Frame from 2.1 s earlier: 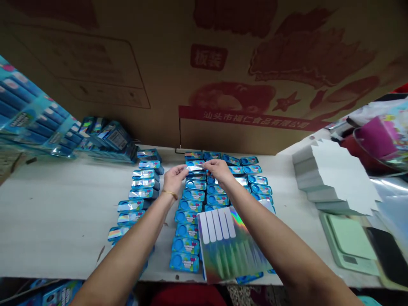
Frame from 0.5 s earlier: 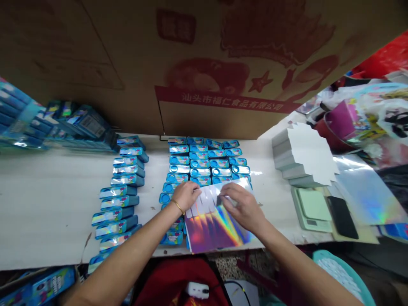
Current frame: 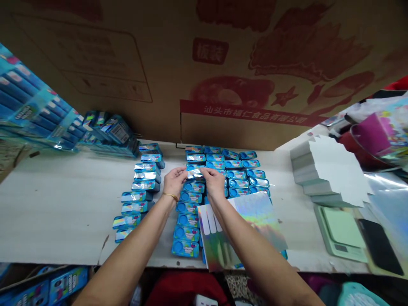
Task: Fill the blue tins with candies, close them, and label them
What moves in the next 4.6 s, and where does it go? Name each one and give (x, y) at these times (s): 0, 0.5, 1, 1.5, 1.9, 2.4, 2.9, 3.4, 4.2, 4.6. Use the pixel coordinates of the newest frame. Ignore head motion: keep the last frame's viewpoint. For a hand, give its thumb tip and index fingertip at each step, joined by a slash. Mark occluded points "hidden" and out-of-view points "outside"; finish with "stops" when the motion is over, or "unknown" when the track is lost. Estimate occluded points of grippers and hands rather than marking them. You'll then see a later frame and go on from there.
holographic sticker sheet: (241, 229) (241, 229) (241, 229) (241, 229) (235, 236) (247, 237) (240, 237) (240, 237) (240, 237) (243, 242)
holographic label strip: hidden hidden hidden hidden hidden (256, 214) (199, 190) (190, 180) (195, 176) (195, 176)
left hand: (189, 171)/(186, 167) (185, 166)/(183, 161) (183, 168)/(182, 163) (180, 158)/(181, 160) (222, 209)/(221, 202) (222, 204)/(223, 201) (199, 197)/(194, 183) (184, 178)/(181, 172) (206, 190)/(204, 183) (230, 206)/(229, 209)
right hand: (202, 167)/(201, 168) (199, 165)/(197, 167) (197, 170)/(194, 166) (197, 164)/(197, 155) (240, 201)/(235, 194) (261, 213)/(254, 213) (206, 186)/(207, 189) (196, 178)/(200, 183) (227, 180)/(220, 173) (250, 209)/(241, 202)

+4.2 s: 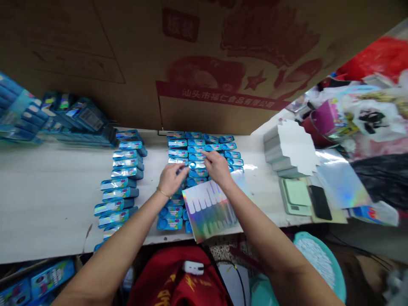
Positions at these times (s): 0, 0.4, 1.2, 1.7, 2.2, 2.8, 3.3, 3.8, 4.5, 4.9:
holographic sticker sheet: (214, 207) (220, 211) (219, 208) (219, 208) (219, 208) (223, 211) (228, 214) (226, 208) (226, 208) (225, 211)
holographic label strip: hidden hidden (193, 181) (173, 170) (174, 169) (180, 170) (180, 170) hidden hidden hidden
holographic label strip: hidden hidden hidden hidden hidden hidden (222, 180) (174, 183) (172, 179) (175, 178)
left hand: (188, 171)/(187, 166) (210, 184)/(210, 187) (189, 188)/(185, 176) (166, 170)/(166, 159) (164, 169)/(162, 164) (215, 185)/(215, 185) (208, 182)/(211, 177) (169, 182)/(166, 176) (158, 175)/(158, 170) (218, 186)/(216, 182)
right hand: (207, 161)/(200, 155) (227, 185)/(220, 180) (198, 176)/(198, 179) (180, 171)/(181, 174) (182, 173)/(178, 169) (231, 183)/(225, 178) (235, 181)/(231, 185) (183, 182)/(183, 186) (180, 185)/(175, 181) (234, 175)/(227, 171)

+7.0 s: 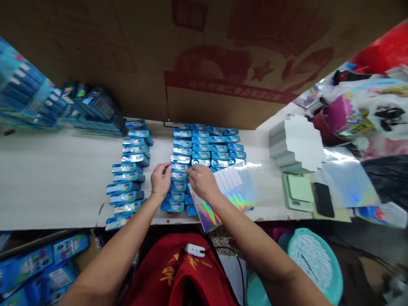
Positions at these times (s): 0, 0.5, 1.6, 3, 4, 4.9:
holographic label strip: hidden hidden (170, 192) (177, 184) stops
holographic label strip: hidden hidden hidden hidden (208, 197) (170, 194)
left hand: (174, 168)/(175, 165) (224, 172)/(223, 172) (163, 194)/(161, 186) (227, 171)/(224, 168) (205, 217)/(203, 193) (163, 194)/(165, 196)
right hand: (194, 176)/(188, 172) (243, 171)/(236, 166) (179, 190)/(179, 190) (245, 166)/(240, 162) (216, 198)/(215, 200) (176, 196)/(179, 195)

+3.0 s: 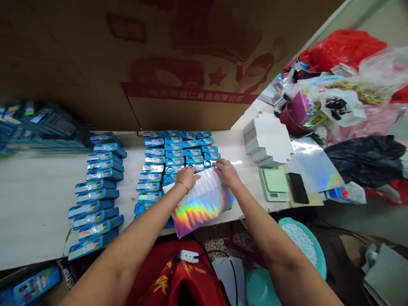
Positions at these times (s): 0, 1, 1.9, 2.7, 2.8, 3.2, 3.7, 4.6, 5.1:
holographic sticker sheet: (201, 200) (202, 198) (202, 198) (201, 197) (203, 198) (202, 197) (202, 200) (195, 224) (191, 240)
holographic label strip: hidden (173, 207) (142, 209) (146, 208) (146, 208) hidden hidden hidden hidden
left hand: (200, 176)/(198, 173) (171, 229)/(170, 204) (135, 209)/(138, 211) (180, 206)/(170, 188) (180, 204)/(173, 189) (177, 203)/(172, 192) (181, 211)/(174, 197) (201, 250)/(192, 203) (171, 258)/(177, 235)
right hand: (217, 168)/(212, 164) (182, 207)/(183, 209) (147, 209)/(152, 207) (230, 183)/(230, 174) (229, 186)/(228, 175) (232, 186)/(228, 177) unknown

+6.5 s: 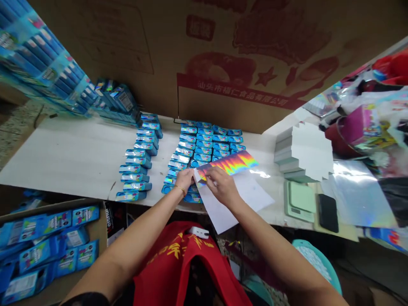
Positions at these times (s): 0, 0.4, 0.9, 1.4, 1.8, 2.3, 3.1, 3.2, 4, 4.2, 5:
blue candy tin: (177, 166) (177, 166) (177, 166) (177, 166) (177, 166) (177, 166) (177, 166) (177, 166) (175, 167) (163, 163) (158, 161)
blue candy tin: (175, 173) (175, 173) (175, 173) (175, 173) (175, 173) (175, 173) (175, 173) (175, 173) (173, 176) (169, 172) (164, 168)
holographic label strip: (201, 174) (181, 190) (167, 196) (167, 190) (170, 190) (171, 190) hidden hidden hidden hidden hidden
holographic label strip: hidden hidden hidden hidden hidden hidden hidden (204, 170) (196, 183) (203, 181) (220, 182)
left hand: (198, 169)/(198, 171) (168, 183)/(175, 181) (161, 199)/(163, 193) (161, 187)/(162, 180) (163, 186)/(164, 182) (165, 180)/(165, 173) (206, 174)/(204, 175) (207, 174)/(205, 175) (180, 177)/(185, 168) (165, 174)/(169, 165) (168, 175)/(171, 165)
right hand: (207, 177)/(203, 178) (189, 190)/(187, 192) (172, 196)/(174, 198) (174, 192)/(175, 194) (176, 197)/(177, 192) (187, 185)/(181, 174) (208, 172)/(203, 167) (210, 174)/(205, 171) (203, 184)/(198, 187) (211, 184)/(207, 186) (230, 185)/(226, 188)

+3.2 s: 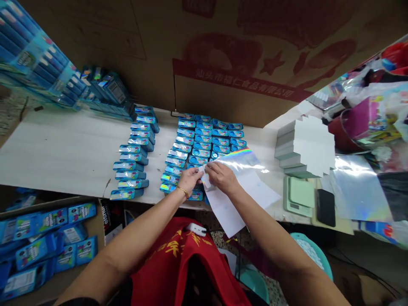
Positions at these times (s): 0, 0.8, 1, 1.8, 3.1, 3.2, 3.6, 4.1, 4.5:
blue candy tin: (186, 116) (186, 116) (186, 116) (186, 116) (186, 116) (186, 116) (178, 114) stops
blue candy tin: (186, 124) (186, 124) (186, 124) (186, 124) (186, 124) (186, 123) (177, 122) hidden hidden
blue candy tin: (186, 133) (186, 133) (186, 133) (186, 133) (167, 130) (165, 127) stops
blue candy tin: (185, 140) (185, 140) (185, 140) (185, 140) (163, 138) stops
blue candy tin: (182, 147) (182, 147) (182, 147) (182, 147) (159, 143) stops
blue candy tin: (178, 154) (178, 154) (178, 154) (178, 154) (156, 150) hidden hidden hidden hidden
blue candy tin: (175, 162) (172, 164) (160, 161) (153, 159) hidden hidden hidden hidden hidden
blue candy tin: (173, 170) (170, 174) (166, 171) (158, 167) hidden hidden (158, 164) stops
blue candy tin: (170, 178) (166, 183) (162, 181) hidden hidden hidden (148, 173) stops
blue candy tin: (168, 187) (167, 193) (157, 189) hidden hidden hidden (142, 182) stops
holographic label strip: (203, 168) (196, 184) (202, 182) (216, 183) (211, 167) (212, 165) (208, 151) (199, 118) (198, 116)
left hand: (205, 172)/(204, 173) (177, 175)/(183, 165) (161, 172)/(165, 162) (164, 173)/(167, 162) (178, 139)/(183, 131) (184, 133)/(187, 122) (181, 119)/(183, 114) (193, 115)/(192, 113) (192, 113)/(192, 108)
right hand: (208, 172)/(204, 169) (201, 185)/(196, 188) (210, 184)/(205, 186) (230, 185)/(225, 188) (224, 169)/(220, 170) (225, 168)/(221, 170) (219, 151)/(215, 154) (204, 115)/(204, 119) (204, 115)/(203, 117)

